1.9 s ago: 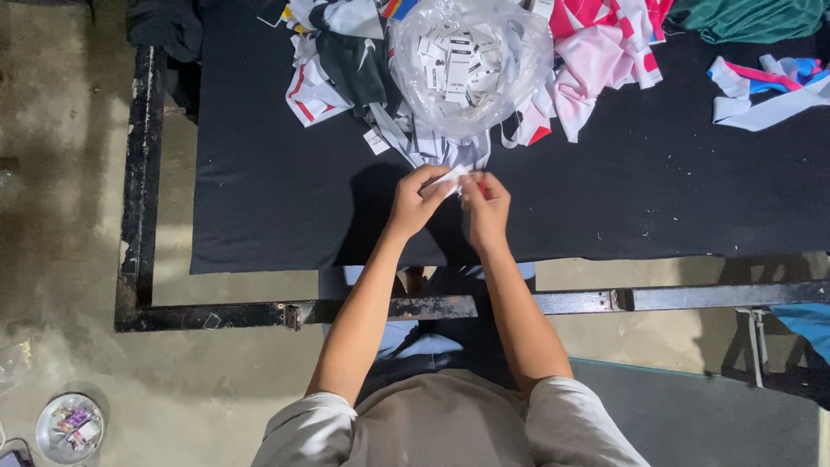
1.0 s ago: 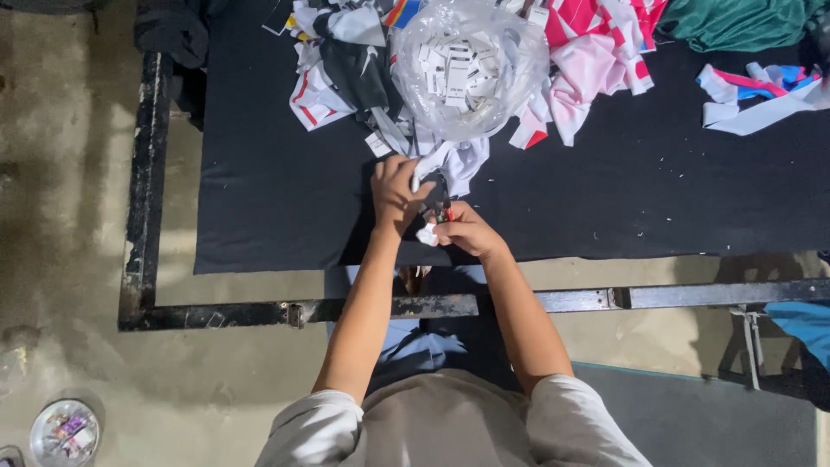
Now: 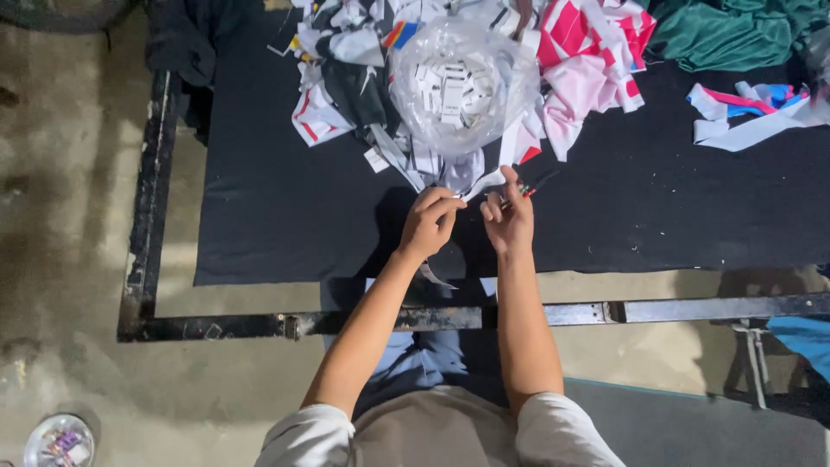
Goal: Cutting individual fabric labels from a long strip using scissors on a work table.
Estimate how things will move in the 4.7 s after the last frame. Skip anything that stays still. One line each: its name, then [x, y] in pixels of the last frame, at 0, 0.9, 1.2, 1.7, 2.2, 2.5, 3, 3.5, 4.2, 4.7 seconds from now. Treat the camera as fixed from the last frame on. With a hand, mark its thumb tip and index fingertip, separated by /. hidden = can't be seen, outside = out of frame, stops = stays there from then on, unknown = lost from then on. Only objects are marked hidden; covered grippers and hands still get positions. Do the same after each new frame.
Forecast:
red-handled thread snips: [527, 191] [424, 238] [481, 199] [490, 196] [508, 193] [470, 207] [530, 199] [488, 197] [475, 194] [467, 197]
long white label strip: [477, 187] [444, 195] [423, 193] [436, 243] [439, 225] [434, 213] [447, 194] [450, 181] [440, 177] [440, 181]
left hand: [452, 201]/[464, 208] [442, 203]/[425, 201] [419, 197]/[406, 192] [436, 257]/[428, 240] [436, 236]/[424, 222] [435, 203]/[436, 202] [378, 167]/[369, 168] [448, 194]/[443, 164] [431, 183]/[432, 185] [424, 181]/[431, 188]
right hand: [511, 184]/[505, 168] [400, 253]/[426, 259] [460, 190]/[452, 202] [472, 190]/[471, 198] [480, 188]/[477, 189] [441, 213]/[455, 222] [509, 181]/[503, 187] [463, 187]/[461, 186] [450, 187]/[453, 194] [444, 198]/[445, 187]

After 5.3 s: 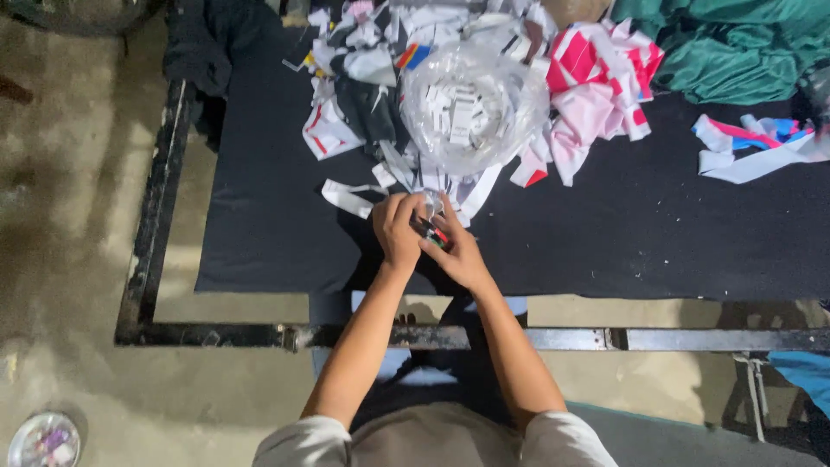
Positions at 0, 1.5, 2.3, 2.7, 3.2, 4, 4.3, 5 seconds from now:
red-handled thread snips: [432, 232] [447, 242] [552, 231] [514, 219] [419, 243] [502, 222] [503, 224] [523, 225]
long white label strip: [447, 208] [437, 202] [468, 200] [468, 212] [485, 217] [476, 214] [470, 210] [483, 198]
left hand: [420, 198]/[421, 202] [429, 207]/[425, 214] [342, 188]/[343, 170] [368, 184]/[368, 164] [407, 199]/[401, 174] [427, 201]/[423, 186] [416, 196]/[402, 175] [412, 192]/[400, 179]
right hand: [419, 245]/[443, 193] [433, 234]/[436, 198] [565, 218]/[589, 200] [510, 220]/[504, 212] [413, 245]/[411, 205] [484, 212]/[485, 185] [486, 212]/[493, 179] [509, 208]/[520, 181]

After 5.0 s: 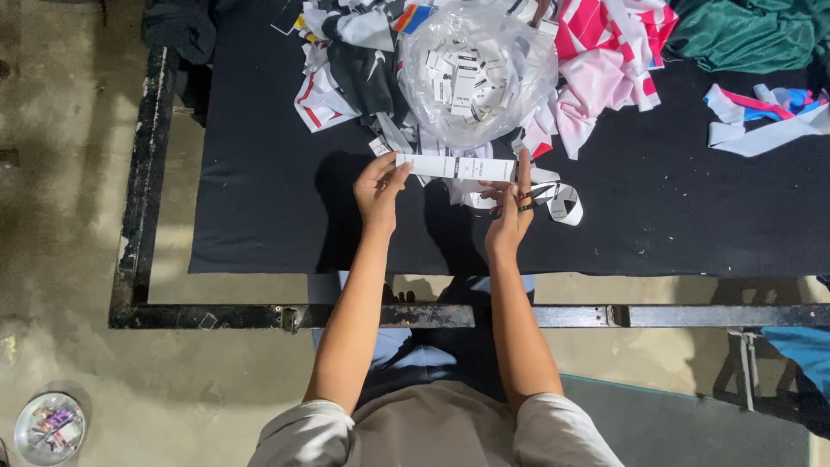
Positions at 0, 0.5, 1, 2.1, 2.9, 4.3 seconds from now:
red-handled thread snips: [528, 201] [533, 202] [537, 201] [513, 205] [497, 186] [464, 197]
long white label strip: [486, 173] [489, 172] [488, 172] [480, 183] [466, 204] [514, 190]
left hand: [411, 166]/[398, 153] [403, 163]/[397, 158] [398, 164]/[394, 161] [397, 159]/[385, 144] [423, 177]/[430, 149] [442, 207]/[456, 174]
right hand: [513, 183]/[525, 155] [517, 184]/[516, 161] [518, 182]/[519, 155] [514, 186]/[509, 166] [481, 187]/[491, 174] [475, 185]/[468, 214]

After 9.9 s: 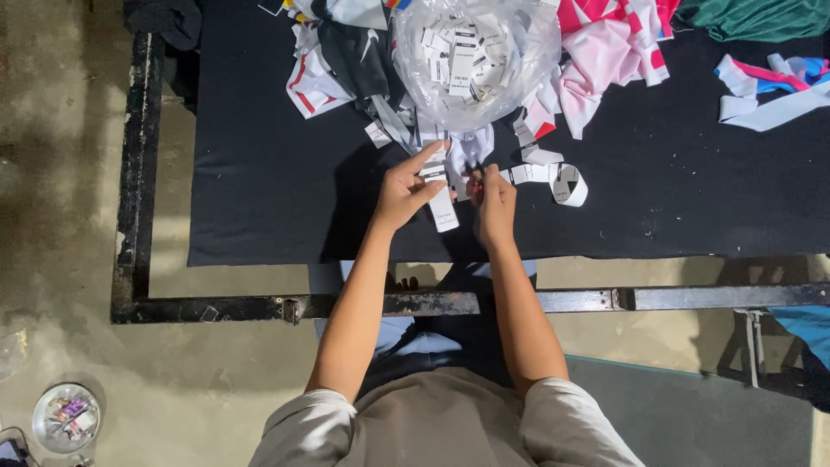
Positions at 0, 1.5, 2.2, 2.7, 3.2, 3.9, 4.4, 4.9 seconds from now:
red-handled thread snips: [476, 185] [506, 176] [452, 208] [450, 206] [454, 208] [517, 177] [511, 96] [467, 28]
long white label strip: [519, 174] [521, 174] [504, 177] [506, 177] [508, 177] [473, 191] [488, 183] [486, 182]
single white fabric label: hidden hidden [420, 181] [420, 179] [422, 173] [464, 174] [475, 100] [452, 70]
left hand: [444, 185]/[440, 142] [447, 188]/[452, 156] [426, 158]/[419, 153] [417, 168]/[420, 153] [419, 164]/[416, 150] [446, 189]/[448, 164] [445, 195]/[440, 172] [439, 189]/[440, 171]
right hand: [491, 165]/[470, 189] [472, 173]/[479, 187] [421, 217]/[425, 211] [422, 212]/[422, 203] [435, 199]/[437, 197] [492, 167]/[495, 173] [491, 88]/[502, 91] [469, 41]/[483, 43]

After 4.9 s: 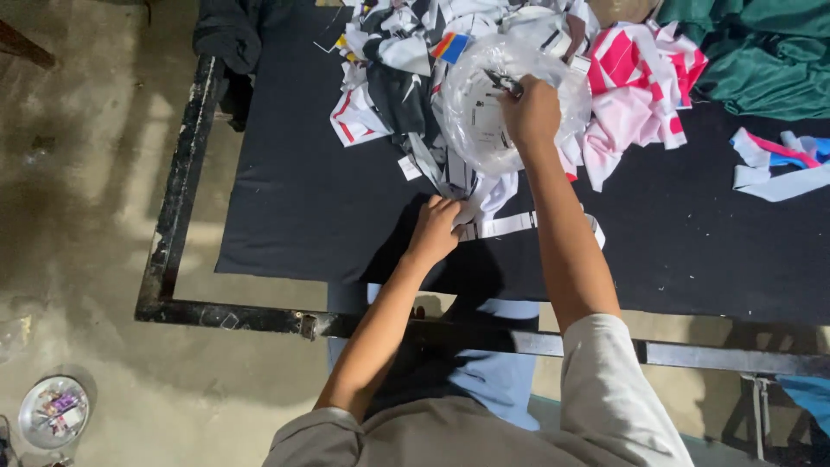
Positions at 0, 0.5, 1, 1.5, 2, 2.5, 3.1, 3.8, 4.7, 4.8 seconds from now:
red-handled thread snips: [504, 84] [519, 214] [503, 226] [504, 233] [518, 233] [507, 212] [485, 224] stops
long white label strip: [508, 224] [551, 218] [543, 230] [537, 235] [542, 231] [538, 230] [531, 231] stops
left hand: [462, 226]/[466, 209] [457, 204]/[461, 199] [469, 214]/[466, 195] [471, 228]/[473, 208] [477, 237]/[483, 213] [460, 203]/[459, 200] [450, 195]/[447, 192] [452, 197]/[450, 191] [443, 192]/[434, 189] [439, 189]/[428, 185]
right hand: [505, 96]/[517, 99] [510, 215]/[509, 202] [486, 222]/[476, 205] [489, 231]/[489, 204] [486, 222]/[487, 215] [469, 211]/[474, 207] [457, 227]/[462, 233] [456, 231]/[459, 234] [456, 231]/[460, 226] [456, 231]/[460, 225]

